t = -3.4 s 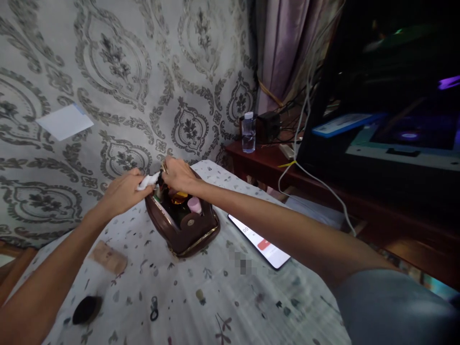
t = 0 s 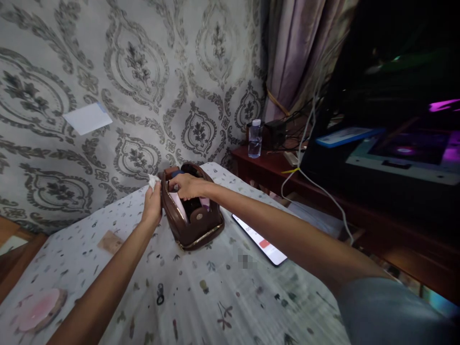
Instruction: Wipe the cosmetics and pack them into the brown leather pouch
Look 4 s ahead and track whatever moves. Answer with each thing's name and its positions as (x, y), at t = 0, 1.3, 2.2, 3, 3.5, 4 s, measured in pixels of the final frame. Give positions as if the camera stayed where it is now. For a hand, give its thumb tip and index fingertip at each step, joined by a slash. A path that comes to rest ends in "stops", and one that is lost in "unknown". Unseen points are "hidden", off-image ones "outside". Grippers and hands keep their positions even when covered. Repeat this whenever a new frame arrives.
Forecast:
white wipe: (153, 181) (157, 181) (158, 184) (142, 243) (81, 338) outside
left hand: (159, 180)/(163, 179) (164, 180)/(167, 177) (164, 183)/(166, 181) (131, 214)/(136, 215) (86, 326)/(98, 327) (33, 308)/(43, 289)
right hand: (183, 197)/(171, 197) (169, 192)/(177, 197) (175, 188)/(175, 198) unknown

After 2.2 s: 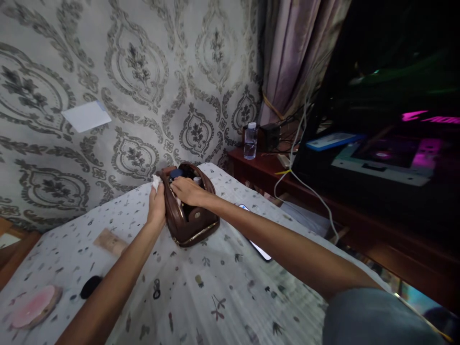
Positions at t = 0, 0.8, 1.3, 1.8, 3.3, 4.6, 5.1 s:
white wipe: (156, 182) (140, 238) (80, 329) outside (96, 321) outside outside
round pink compact: (34, 307) (34, 307) (34, 307) hidden (119, 325) (125, 303) (108, 311)
left hand: (162, 181)/(164, 179) (130, 211)/(134, 211) (85, 317)/(96, 319) (29, 304)/(38, 285) (94, 307)/(101, 305) (66, 315)/(107, 304) (68, 306)/(91, 312)

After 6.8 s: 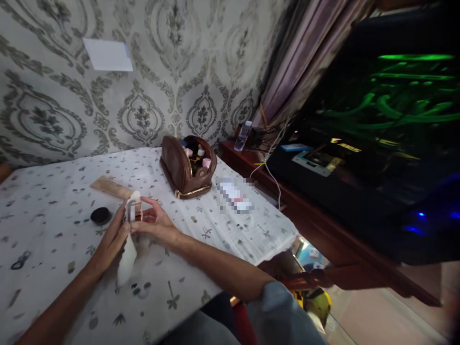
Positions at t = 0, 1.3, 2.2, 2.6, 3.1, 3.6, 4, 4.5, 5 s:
white wipe: (128, 254) (129, 234) (128, 224) (138, 220) (133, 238) (134, 242) (126, 235) (133, 239) (127, 238)
round pink compact: (134, 212) (133, 216) (143, 208) (149, 210) (141, 226) (140, 217) (138, 215) (142, 210) (136, 213)
left hand: (129, 219)/(132, 200) (135, 220)/(135, 201) (134, 221)/(137, 211) (138, 228)/(147, 209) (131, 215)/(138, 206) (143, 220)/(135, 202) (143, 223)/(130, 197) (133, 213)/(137, 211) (120, 207)/(132, 210)
right hand: (125, 232)/(137, 202) (133, 219)/(134, 207) (137, 213)/(146, 201) (134, 222)/(147, 205) (125, 250)/(135, 217) (138, 232)/(135, 201) (138, 232)/(135, 202) (136, 223)/(140, 194) (133, 227)/(141, 195)

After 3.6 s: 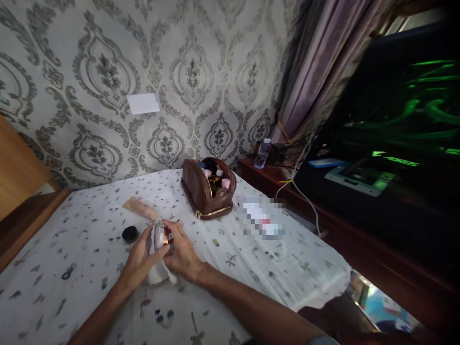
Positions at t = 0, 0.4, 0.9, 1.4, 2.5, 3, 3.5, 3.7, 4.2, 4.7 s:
white wipe: (157, 264) (150, 255) (156, 260) (151, 259) (169, 234) (151, 250) (161, 253) (166, 254) stops
round pink compact: (163, 238) (161, 235) (165, 231) (159, 233) (170, 239) (165, 228) (183, 224) (221, 204) (240, 171) (216, 174)
left hand: (165, 241)/(159, 222) (166, 245)/(154, 218) (157, 234)/(160, 231) (147, 227)/(156, 231) (159, 246)/(171, 244) (160, 237)/(160, 222) (164, 239)/(161, 234) (165, 244)/(162, 241) unknown
right hand: (161, 253)/(159, 221) (161, 253)/(159, 222) (159, 243)/(164, 215) (157, 248)/(164, 216) (157, 246)/(169, 233) (159, 241)/(170, 218) (178, 240)/(182, 209) (218, 217)/(222, 192) (235, 174)/(239, 166) (213, 178)/(217, 171)

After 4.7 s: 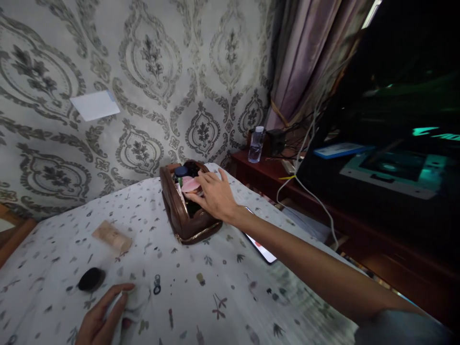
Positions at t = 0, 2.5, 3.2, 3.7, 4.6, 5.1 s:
white wipe: (133, 305) hidden hidden (133, 291) (156, 183) (150, 183)
round pink compact: (192, 186) (181, 180) (182, 180) (198, 167) (207, 170) (211, 170)
right hand: (187, 193)/(193, 181) (180, 187)/(183, 179) (188, 186)/(176, 172) (193, 176)/(195, 161) (202, 179)/(204, 164) (204, 179)/(207, 163)

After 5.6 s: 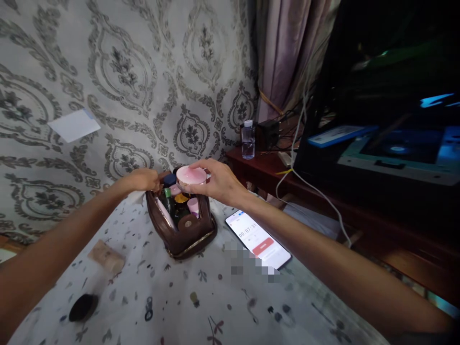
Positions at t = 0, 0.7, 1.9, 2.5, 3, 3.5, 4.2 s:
white wipe: (137, 197) hidden hidden hidden hidden (136, 220) (136, 220)
round pink compact: (192, 176) (195, 166) (180, 175) (179, 177) (173, 191) (172, 197) (175, 195)
cosmetic tube with pink cap: (193, 206) (193, 206) (193, 206) (193, 206) (193, 206) (192, 207) (186, 195)
left hand: (159, 188)/(153, 190) (166, 178)/(174, 179) (181, 202)/(195, 206) (169, 199)/(170, 208) (169, 207)/(172, 180) (169, 213)/(173, 192) (172, 211)/(172, 192)
right hand: (184, 188)/(188, 170) (186, 173)/(192, 162) (173, 177)/(187, 161) (171, 180)/(184, 163) (165, 205)/(170, 171) (187, 207)/(176, 193) (174, 194)/(176, 190)

